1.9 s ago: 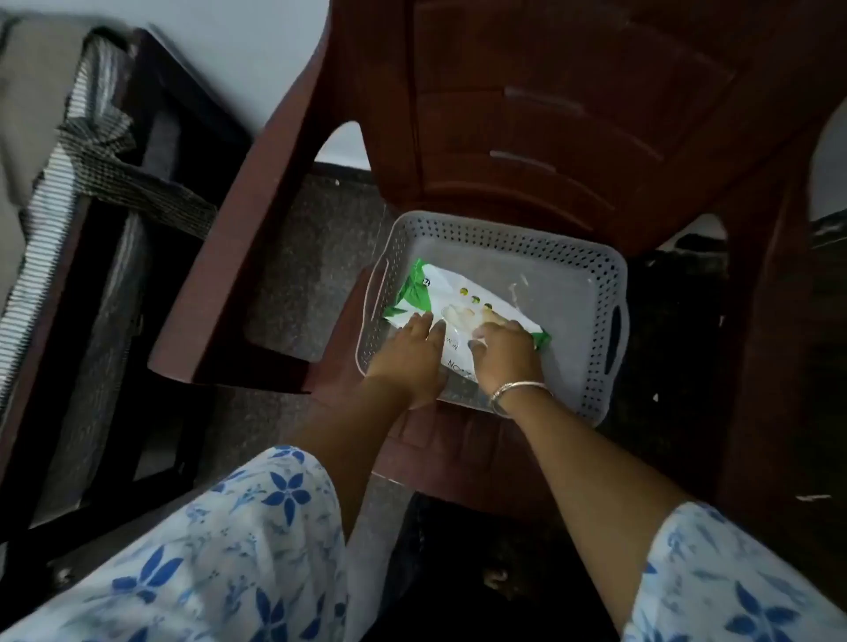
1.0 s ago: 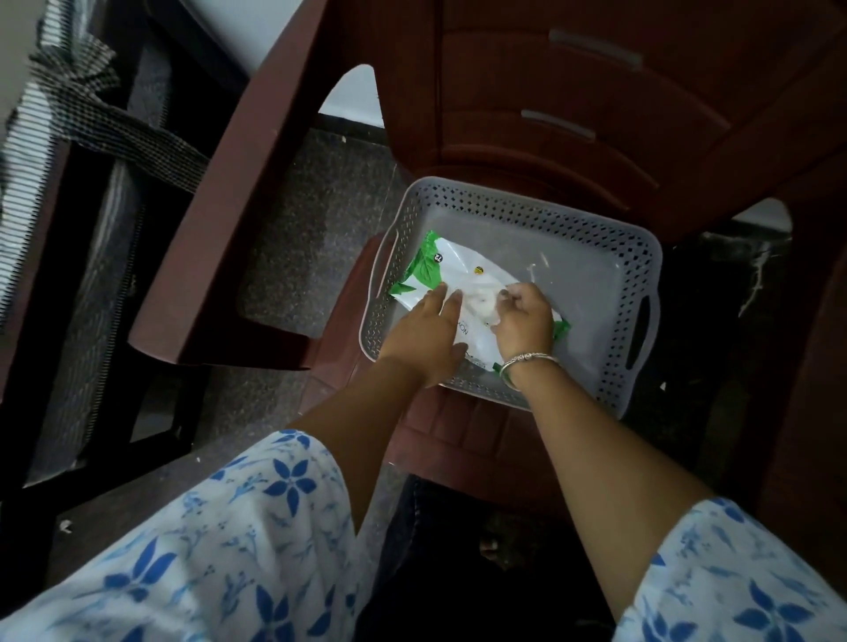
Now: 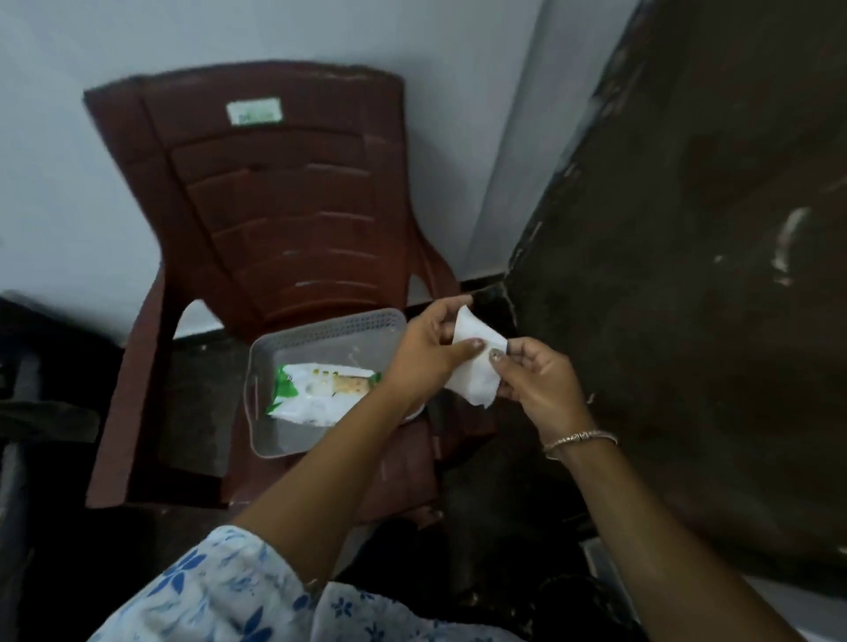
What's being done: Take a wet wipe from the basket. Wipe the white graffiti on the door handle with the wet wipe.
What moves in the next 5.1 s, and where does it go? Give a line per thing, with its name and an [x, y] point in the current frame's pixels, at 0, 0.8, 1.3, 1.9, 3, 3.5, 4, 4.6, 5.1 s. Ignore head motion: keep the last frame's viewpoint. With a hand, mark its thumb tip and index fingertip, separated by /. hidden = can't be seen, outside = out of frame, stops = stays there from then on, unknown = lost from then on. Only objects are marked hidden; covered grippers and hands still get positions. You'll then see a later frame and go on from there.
white wet wipe: [475, 357] outside outside outside outside outside outside outside outside
left hand: [481, 342]/[474, 301] outside outside outside outside outside outside outside outside
right hand: [489, 356]/[485, 353] outside outside outside outside outside outside outside outside

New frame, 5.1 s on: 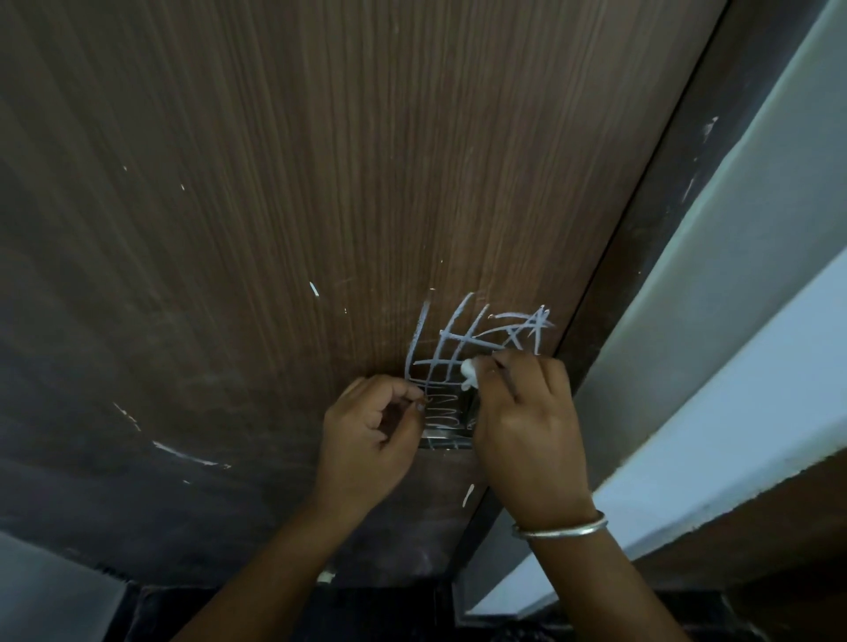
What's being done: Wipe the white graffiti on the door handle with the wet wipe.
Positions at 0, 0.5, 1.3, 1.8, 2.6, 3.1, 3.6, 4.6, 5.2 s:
white wet wipe: [470, 373] [469, 369] [492, 366] [504, 366] [526, 403] [530, 398] [511, 367] [522, 417] [520, 415]
left hand: [418, 400]/[425, 396] [418, 404]/[426, 402] [421, 406]/[428, 404] [423, 402]/[429, 400] [438, 403]/[443, 401] [433, 409]/[435, 403] [429, 409]/[431, 407] [419, 416]/[423, 413] [419, 415]/[423, 413]
right hand: [488, 376]/[486, 358] [493, 371]/[488, 355] [523, 369]/[509, 356] [537, 371]/[521, 356] [531, 403]/[528, 376] [533, 397]/[531, 372] [536, 376]/[525, 355] [524, 416]/[523, 390] [522, 420]/[521, 395]

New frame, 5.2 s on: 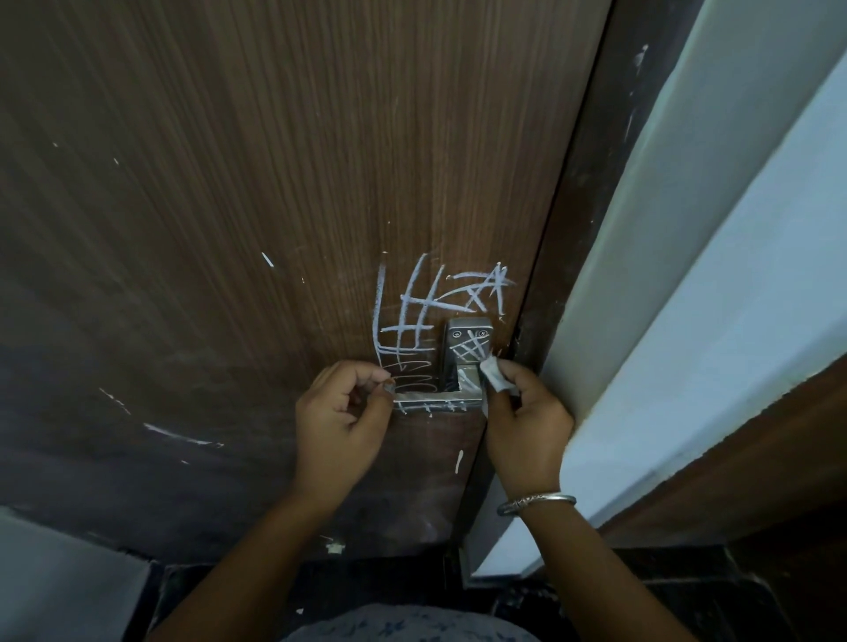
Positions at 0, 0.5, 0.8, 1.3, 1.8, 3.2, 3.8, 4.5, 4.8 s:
white wet wipe: [494, 377] [492, 392] [464, 424] [435, 419] [418, 419] [427, 383] [428, 380] [432, 361] [433, 343]
left hand: [386, 379]/[391, 378] [383, 385]/[384, 382] [380, 388]/[384, 384] [374, 388]/[377, 387] [390, 417]/[397, 428] [422, 435]/[437, 421] [383, 347]/[431, 388] [401, 323]/[446, 357] [393, 301]/[446, 336]
right hand: [496, 382]/[494, 357] [490, 397]/[489, 372] [468, 413]/[468, 397] [431, 415]/[445, 404] [416, 416]/[428, 413] [466, 414]/[469, 396] [470, 408]/[478, 390] [459, 404]/[463, 389] [462, 406]/[462, 397]

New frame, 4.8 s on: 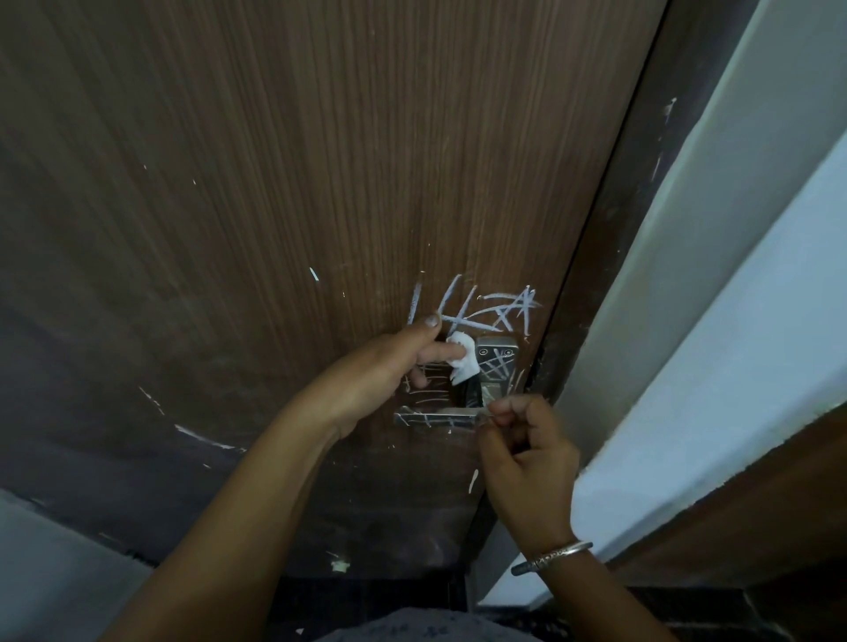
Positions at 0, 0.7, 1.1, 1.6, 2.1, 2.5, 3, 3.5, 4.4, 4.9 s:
white wet wipe: [463, 359] [484, 349] [515, 377] [482, 361] [497, 353] [510, 351] [513, 357] [514, 363] [511, 365] [508, 371]
left hand: [428, 317]/[475, 353] [436, 323]/[494, 344] [419, 340]/[443, 345] [418, 367]/[429, 363] [418, 376]/[428, 365] [421, 382]/[432, 369] [406, 380]/[417, 376] [403, 383]/[414, 379] [396, 392]/[403, 385] [392, 393]/[395, 378]
right hand: [487, 422]/[488, 412] [482, 360]/[489, 328] [531, 371]/[517, 356] [488, 371]/[485, 360] [503, 360]/[500, 352] [516, 357]/[512, 350] [525, 359]/[516, 354] [519, 363]/[515, 362] [517, 366]/[512, 367] [518, 382]/[514, 380]

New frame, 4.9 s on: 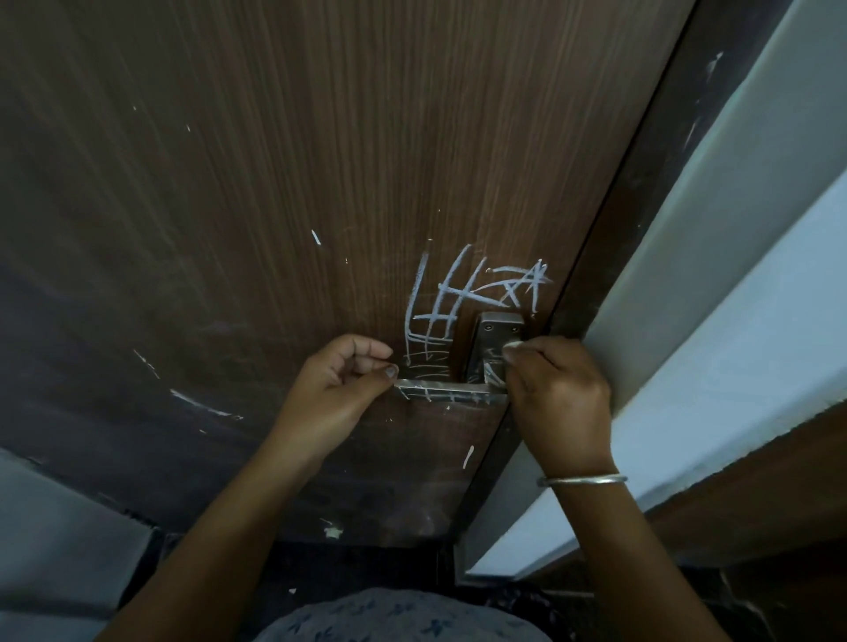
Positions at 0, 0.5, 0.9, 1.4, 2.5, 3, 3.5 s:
white wet wipe: [512, 348] [501, 357] [513, 368] [501, 362] [520, 387] [487, 409] [459, 391]
left hand: [393, 366]/[397, 351] [383, 364]/[385, 350] [377, 364]/[381, 350] [378, 363]/[384, 350] [368, 381]/[377, 375] [373, 381]/[388, 382] [344, 399]/[358, 400]
right hand: [522, 360]/[518, 357] [524, 376]/[510, 376] [535, 384]/[515, 375] [495, 358]/[520, 336] [510, 378]/[515, 367] [491, 389]/[499, 379] [455, 401]/[468, 389]

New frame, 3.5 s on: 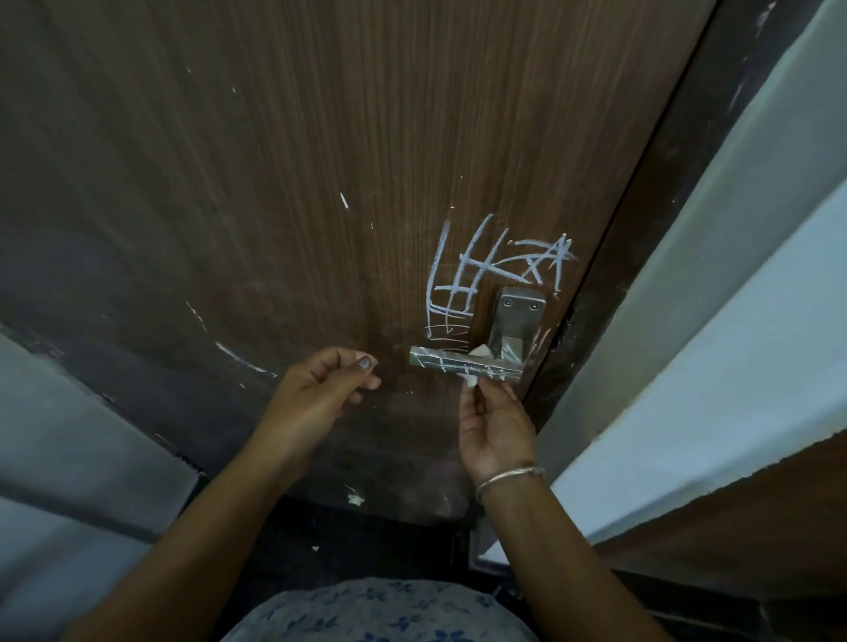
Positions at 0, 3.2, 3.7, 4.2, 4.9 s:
white wet wipe: [476, 367] hidden hidden [487, 384] [531, 367]
left hand: [362, 360]/[375, 362] [390, 405]/[395, 404] [389, 413]/[391, 414] [398, 415]/[400, 405] [404, 368]/[419, 350]

